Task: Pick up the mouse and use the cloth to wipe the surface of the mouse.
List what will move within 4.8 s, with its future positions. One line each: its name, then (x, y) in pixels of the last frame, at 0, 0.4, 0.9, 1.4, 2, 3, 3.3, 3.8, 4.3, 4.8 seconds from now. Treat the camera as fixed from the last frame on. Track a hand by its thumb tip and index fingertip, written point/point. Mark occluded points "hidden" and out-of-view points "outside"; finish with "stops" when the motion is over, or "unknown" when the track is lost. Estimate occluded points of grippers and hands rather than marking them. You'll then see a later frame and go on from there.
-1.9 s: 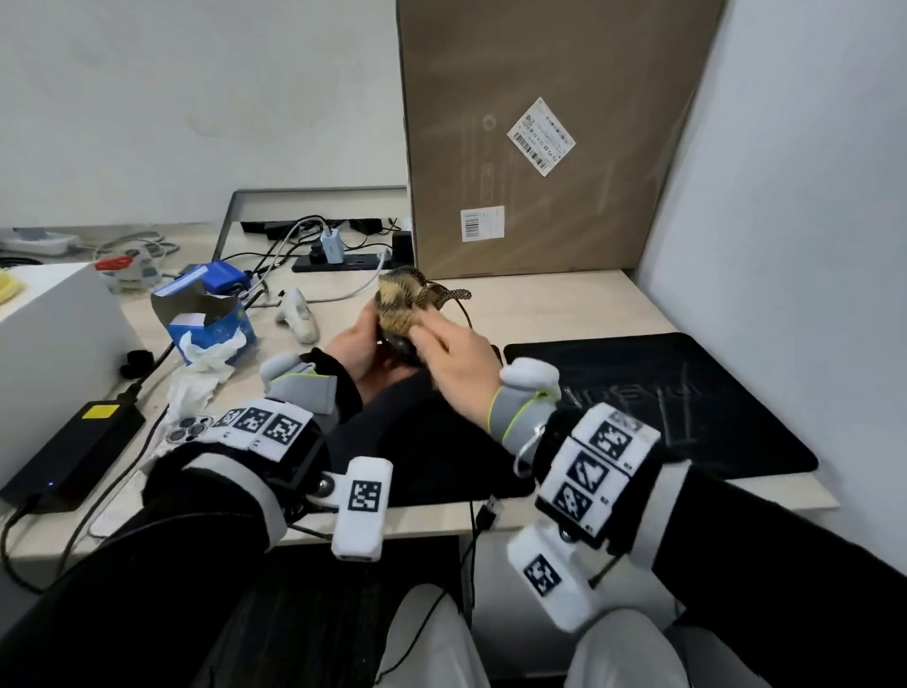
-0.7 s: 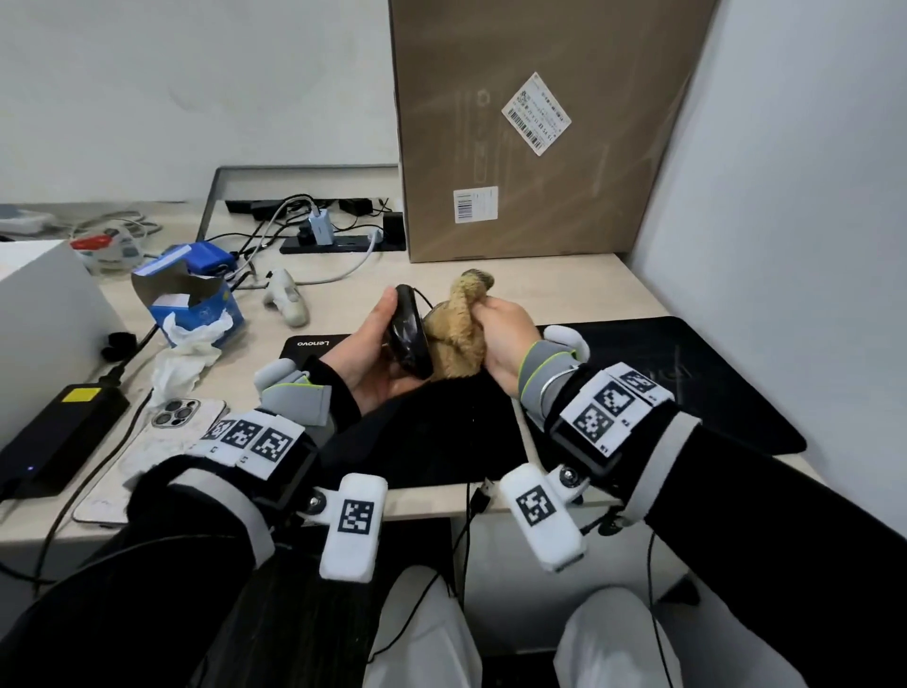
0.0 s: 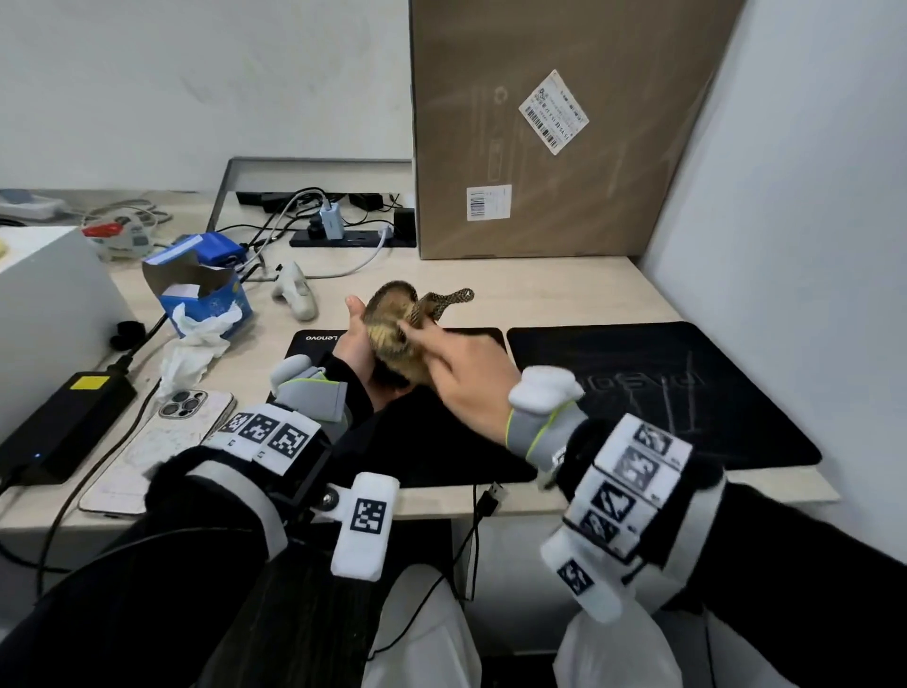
black computer mouse: (388, 369) (409, 361) (431, 354) (433, 355) (434, 355) (416, 343) (410, 339) (425, 379) (420, 376) (416, 374)
tan cleaning cloth: (398, 331) (430, 325) (445, 300) (423, 354) (448, 316) (425, 345) (490, 388) (432, 333) (416, 367) (435, 396)
left hand: (353, 295)/(426, 319) (374, 301)/(421, 344) (418, 319)/(434, 334) (380, 302)/(444, 317) (411, 301)/(467, 307) (378, 300)/(461, 323) (382, 300)/(411, 314) (426, 321)/(464, 334) (413, 338)/(443, 337) (397, 339)/(425, 346)
right hand: (426, 352)/(397, 322) (443, 313)/(418, 324) (463, 291)/(442, 278) (450, 382)/(418, 346) (469, 322)/(449, 315) (443, 396)/(427, 374) (513, 377)/(487, 352) (449, 342)/(428, 320) (441, 403)/(425, 398) (458, 442)/(442, 440)

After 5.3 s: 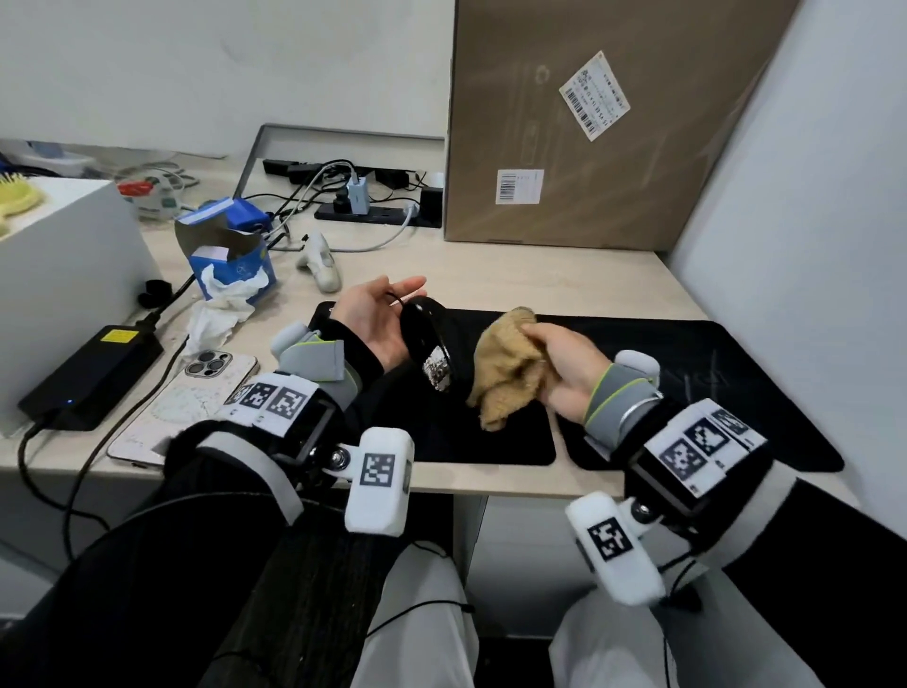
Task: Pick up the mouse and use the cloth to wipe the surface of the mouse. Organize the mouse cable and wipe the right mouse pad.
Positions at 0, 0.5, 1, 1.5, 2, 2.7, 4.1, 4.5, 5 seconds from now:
black computer mouse: (437, 348) (457, 342) (298, 318) (283, 357) (358, 333) (381, 344) (382, 349) (389, 357) (389, 357)
tan cleaning cloth: (509, 366) (477, 387) (422, 323) (361, 346) (413, 348) (466, 338) (425, 315) (438, 324) (438, 324)
black mouse cable: (335, 471) (335, 471) (335, 471) (335, 471) (335, 471) (335, 471) hidden (334, 441) (339, 448)
left hand: (389, 280)/(425, 284) (412, 279)/(442, 308) (291, 273)/(318, 287) (272, 312)/(298, 323) (353, 299)/(363, 316) (372, 324)/(367, 316) (404, 362)/(353, 333) (323, 390)/(321, 402) (354, 501)/(331, 522)
right hand: (517, 328)/(505, 335) (439, 316)/(448, 324) (425, 292)/(416, 294) (368, 368)/(354, 351) (423, 359)/(409, 353) (486, 317)/(462, 310) (428, 306)/(419, 293) (480, 320)/(471, 320) (500, 357)/(487, 365)

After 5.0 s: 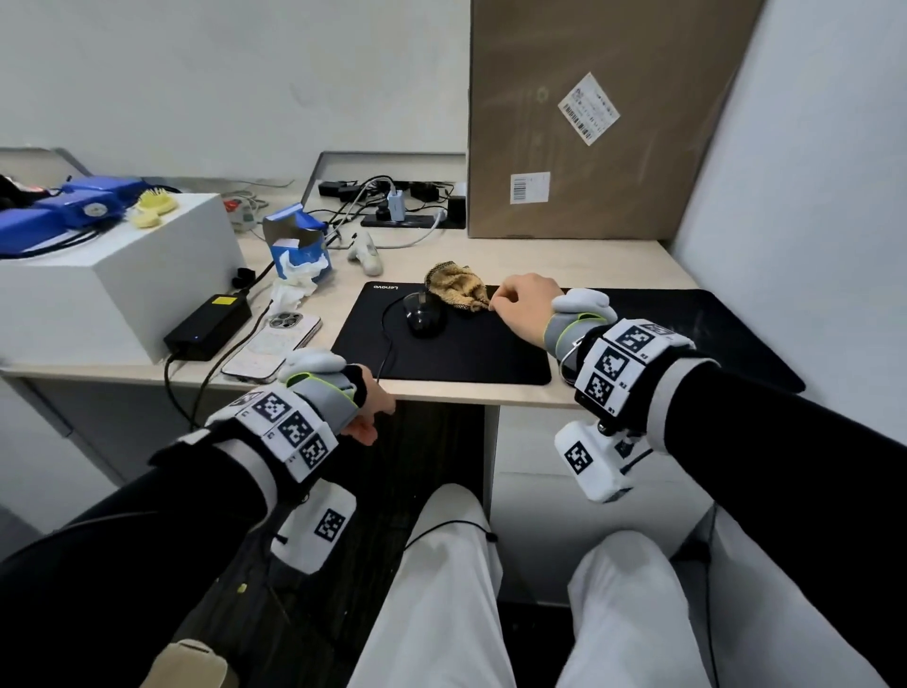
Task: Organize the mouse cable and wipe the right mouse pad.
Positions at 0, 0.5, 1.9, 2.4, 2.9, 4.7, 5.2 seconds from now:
tan cleaning cloth: (456, 285) (456, 285) (456, 285) (456, 285) (456, 285) (456, 285) (463, 265)
black mouse cable: (383, 366) (443, 374) (499, 156) (537, 179) (492, 217) (432, 247) (486, 246)
left hand: (394, 408)/(377, 418) (416, 334)/(431, 347) (469, 117)/(495, 121) (492, 196)/(496, 211) (478, 171)/(499, 178) (399, 238)/(408, 231) (396, 242)/(388, 245)
right hand: (502, 296)/(494, 306) (463, 327)/(457, 353) (501, 225)/(477, 275) (552, 123)/(546, 136) (509, 193)/(494, 236) (456, 245)/(465, 247) (477, 257)/(469, 254)

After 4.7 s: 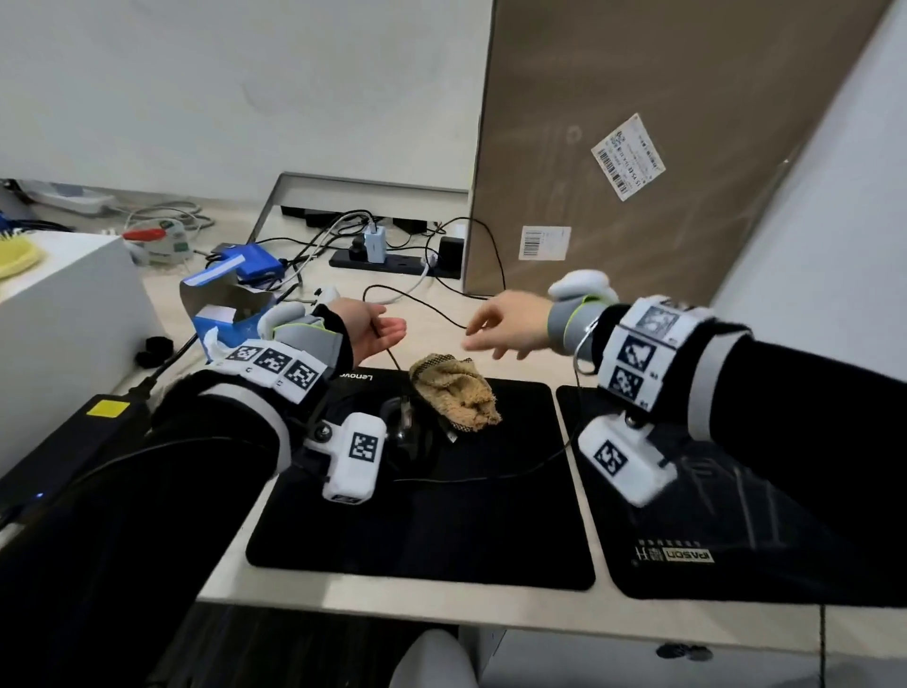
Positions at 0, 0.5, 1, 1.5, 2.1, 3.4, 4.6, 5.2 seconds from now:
tan cleaning cloth: (455, 390) (466, 370) (687, 366) (714, 484) (650, 481) (618, 483) (625, 545) (801, 562)
black mouse cable: (418, 301) (485, 305) stops
left hand: (378, 318)/(391, 307) (373, 331)/(362, 326) (543, 383)/(554, 379) (565, 429)/(557, 418) (579, 457)/(572, 393) (573, 460)/(553, 392) (565, 460)/(557, 420) (590, 512)/(573, 450)
right hand: (458, 343)/(468, 338) (486, 358)/(474, 350) (713, 352)/(721, 334) (733, 488)/(720, 466) (658, 521)/(640, 464) (632, 506)/(608, 460) (664, 572)/(597, 515) (821, 588)/(779, 522)

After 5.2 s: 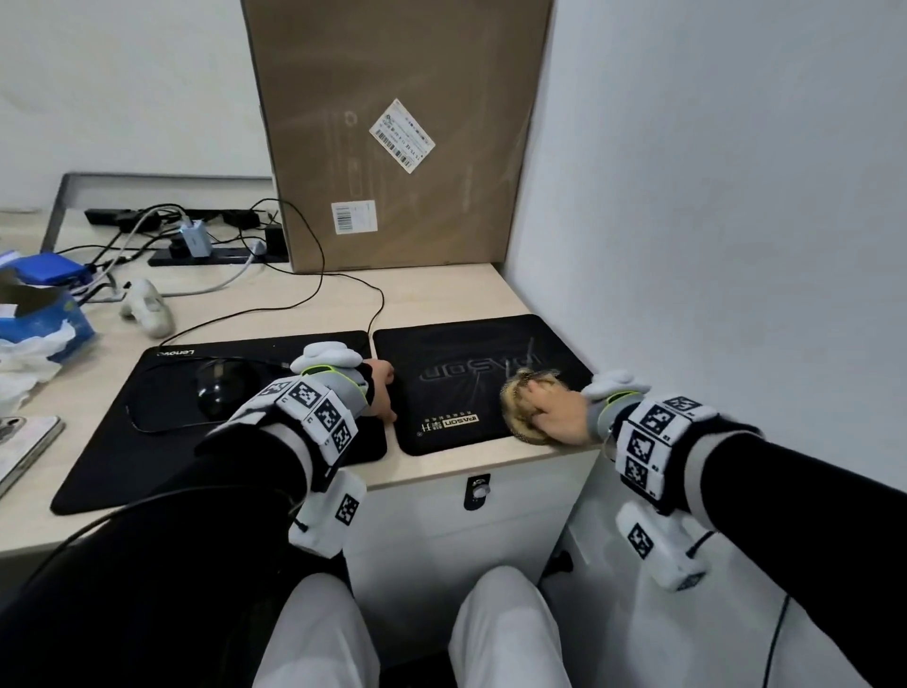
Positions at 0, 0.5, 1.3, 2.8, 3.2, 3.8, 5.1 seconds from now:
tan cleaning cloth: (530, 404) (421, 428) (403, 432) (543, 360) (465, 373) (510, 340) (452, 377)
right hand: (538, 415)/(520, 384) (435, 432)/(414, 403) (396, 448)/(393, 409) (535, 364)/(545, 343) (447, 398)/(442, 365) (492, 350)/(504, 327) (433, 406)/(427, 374)

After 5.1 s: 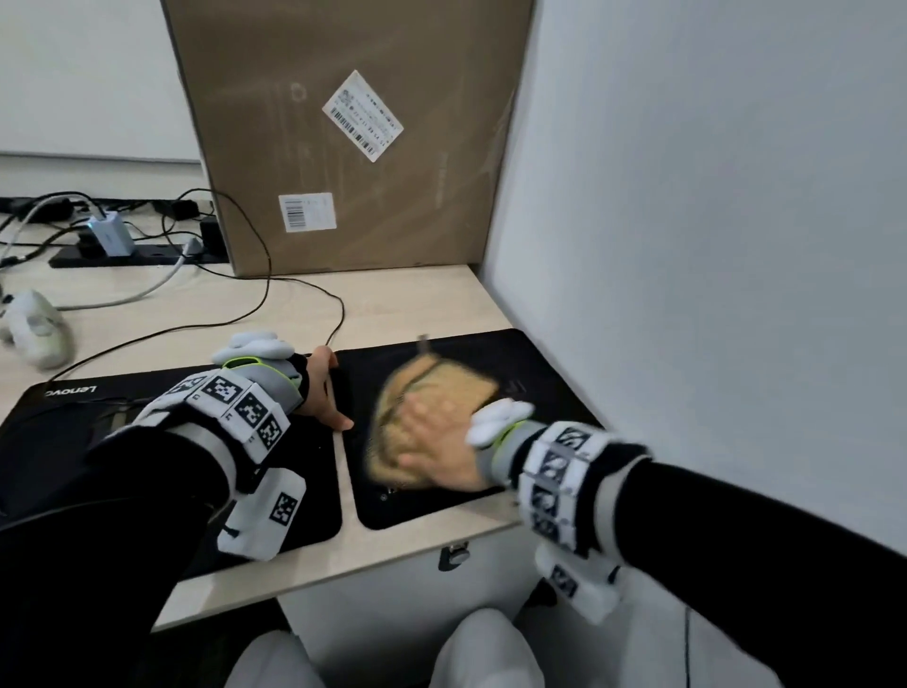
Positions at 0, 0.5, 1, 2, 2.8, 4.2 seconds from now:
tan cleaning cloth: (425, 417) (374, 399) (402, 497) (564, 425) (407, 358) (300, 314)
left hand: (354, 427)/(326, 362) (265, 426)/(284, 388) (267, 427)/(289, 394) (363, 443)/(349, 405) (364, 432)/(343, 389) (138, 384)/(162, 378)
right hand: (402, 456)/(395, 411) (356, 413)/(365, 383) (411, 504)/(412, 509) (549, 439)/(564, 401) (385, 377)/(390, 343) (303, 304)/(295, 318)

